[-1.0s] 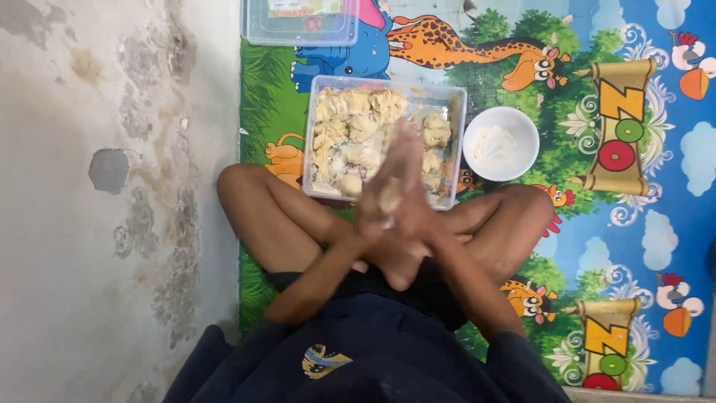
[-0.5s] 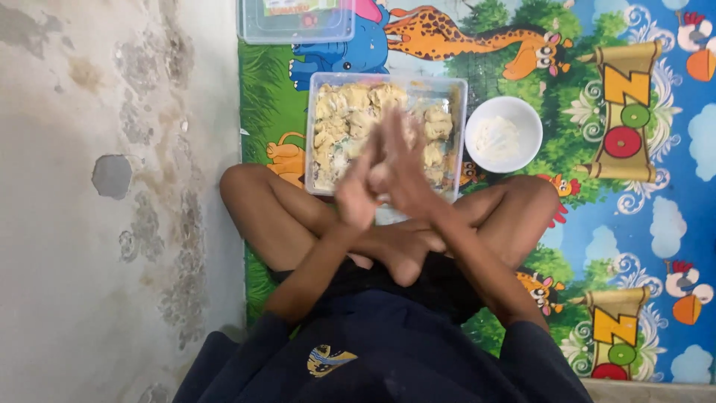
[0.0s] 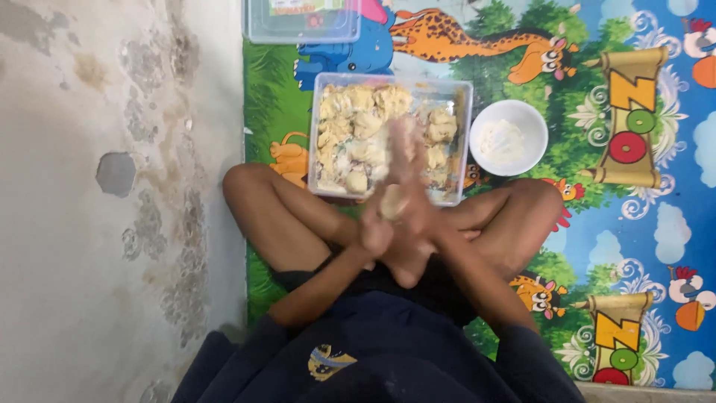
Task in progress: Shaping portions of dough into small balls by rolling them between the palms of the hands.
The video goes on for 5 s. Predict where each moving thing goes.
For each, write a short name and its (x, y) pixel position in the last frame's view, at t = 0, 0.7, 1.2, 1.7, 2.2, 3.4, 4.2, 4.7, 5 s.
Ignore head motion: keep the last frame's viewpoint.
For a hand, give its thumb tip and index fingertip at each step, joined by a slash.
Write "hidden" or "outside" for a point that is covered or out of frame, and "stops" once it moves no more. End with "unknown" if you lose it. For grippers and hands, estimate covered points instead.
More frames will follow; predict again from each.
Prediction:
small pale dough ball: (393, 203) (404, 186) (383, 193) (407, 176) (382, 178) (392, 177) (388, 194) (400, 183) (403, 182)
left hand: (374, 181)/(378, 150) (363, 157)/(375, 132) (357, 164)/(390, 135) (376, 153)/(405, 134) (376, 155)/(384, 137) (384, 154)/(400, 160) (391, 185)/(402, 163) (347, 147)/(353, 107) (370, 171)/(385, 138)
right hand: (391, 184)/(402, 108) (387, 173)/(411, 114) (379, 194)/(401, 132) (398, 170)/(427, 101) (370, 176)/(403, 119) (381, 180)/(392, 119) (383, 235)/(388, 175) (401, 176)/(413, 110) (401, 194)/(400, 117)

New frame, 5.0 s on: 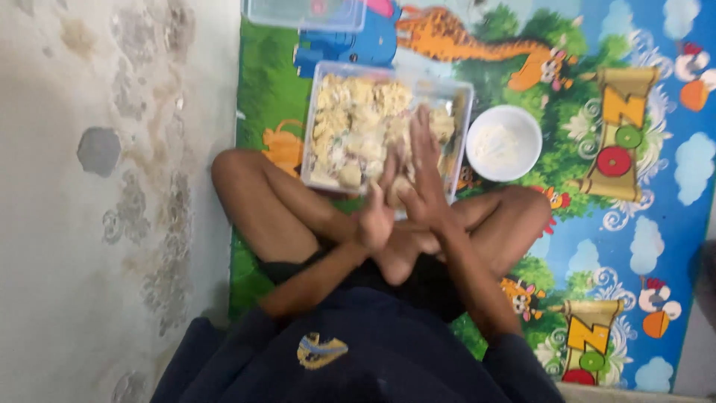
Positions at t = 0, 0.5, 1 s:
small pale dough ball: (399, 193) (380, 199) (389, 184)
left hand: (367, 179)/(383, 147) (381, 179)/(395, 165) (381, 198)/(386, 156)
right hand: (398, 206)/(403, 129) (362, 222)/(377, 151) (401, 171)/(428, 122)

